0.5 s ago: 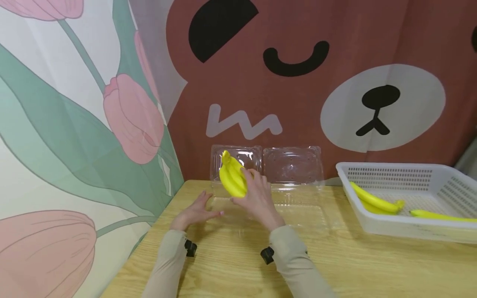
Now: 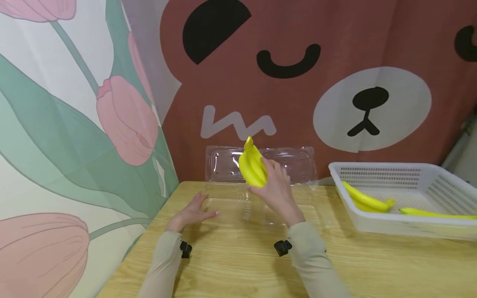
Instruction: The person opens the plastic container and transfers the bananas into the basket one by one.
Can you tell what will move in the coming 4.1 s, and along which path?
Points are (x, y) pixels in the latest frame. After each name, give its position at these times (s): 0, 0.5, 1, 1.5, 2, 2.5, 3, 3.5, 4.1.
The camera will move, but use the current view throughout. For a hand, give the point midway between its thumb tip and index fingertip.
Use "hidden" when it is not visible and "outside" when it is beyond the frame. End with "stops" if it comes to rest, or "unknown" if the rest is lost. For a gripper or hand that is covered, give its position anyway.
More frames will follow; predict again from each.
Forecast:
yellow banana bunch: (253, 166) (274, 161) (299, 160) (327, 160) (357, 164) (391, 168) (399, 175) (396, 183) (395, 194)
right hand: (256, 172) (277, 168) (302, 168) (332, 166) (362, 170) (394, 175) (405, 184) stops

